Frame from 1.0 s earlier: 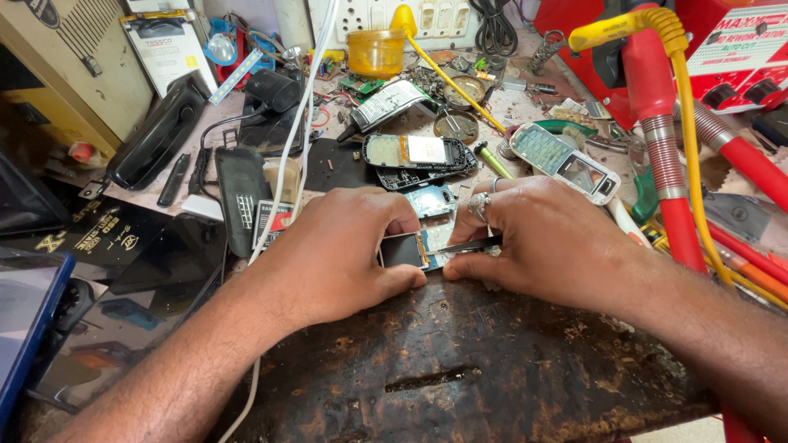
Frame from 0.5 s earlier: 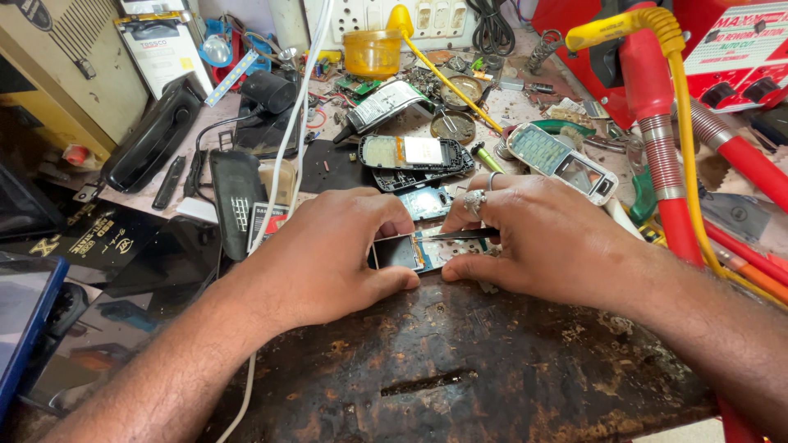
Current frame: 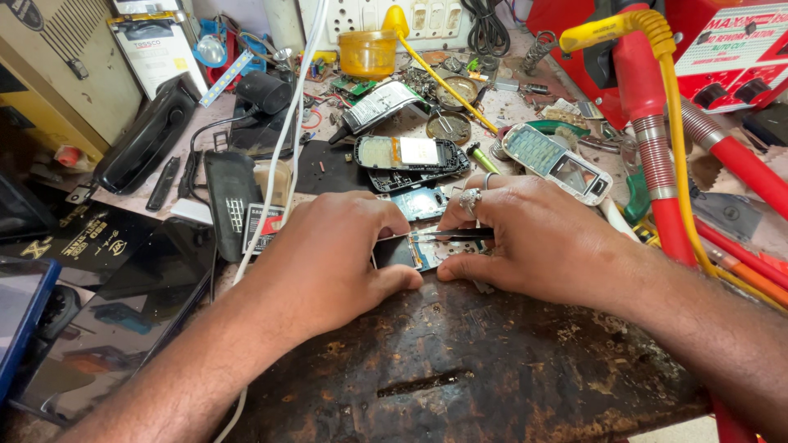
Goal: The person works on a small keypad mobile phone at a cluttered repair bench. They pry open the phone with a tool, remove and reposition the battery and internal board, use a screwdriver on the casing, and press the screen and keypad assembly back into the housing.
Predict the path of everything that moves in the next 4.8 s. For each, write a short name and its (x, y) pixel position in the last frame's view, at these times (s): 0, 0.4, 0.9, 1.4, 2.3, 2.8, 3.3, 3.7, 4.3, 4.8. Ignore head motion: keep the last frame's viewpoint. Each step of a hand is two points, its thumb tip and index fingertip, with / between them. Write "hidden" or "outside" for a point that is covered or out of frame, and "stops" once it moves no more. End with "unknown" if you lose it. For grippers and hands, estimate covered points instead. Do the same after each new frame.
right hand: (447, 278)/(447, 223) (447, 281)/(450, 225) (440, 248)/(445, 218) (453, 240)/(435, 227) (431, 287)/(434, 245) (432, 286)/(435, 251) (430, 286)/(434, 245) (434, 284)/(439, 242) (434, 286)/(437, 249) (430, 286)/(438, 251)

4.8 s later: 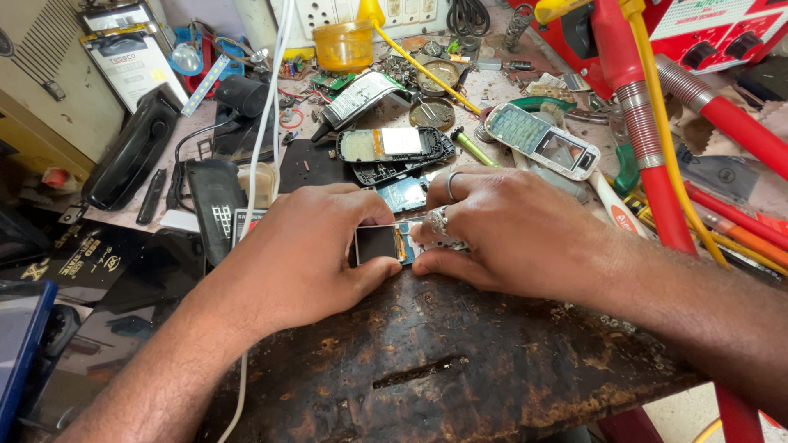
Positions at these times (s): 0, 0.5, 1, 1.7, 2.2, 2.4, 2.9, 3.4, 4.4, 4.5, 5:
right hand: (418, 274)/(425, 239) (418, 272)/(421, 238) (420, 273)/(438, 251) (419, 273)/(425, 245) (420, 273)/(428, 249) (419, 273)/(438, 249) (419, 273)/(439, 252) (420, 271)/(446, 258) (424, 276)/(431, 232) (422, 278)/(426, 239) (418, 277)/(418, 237)

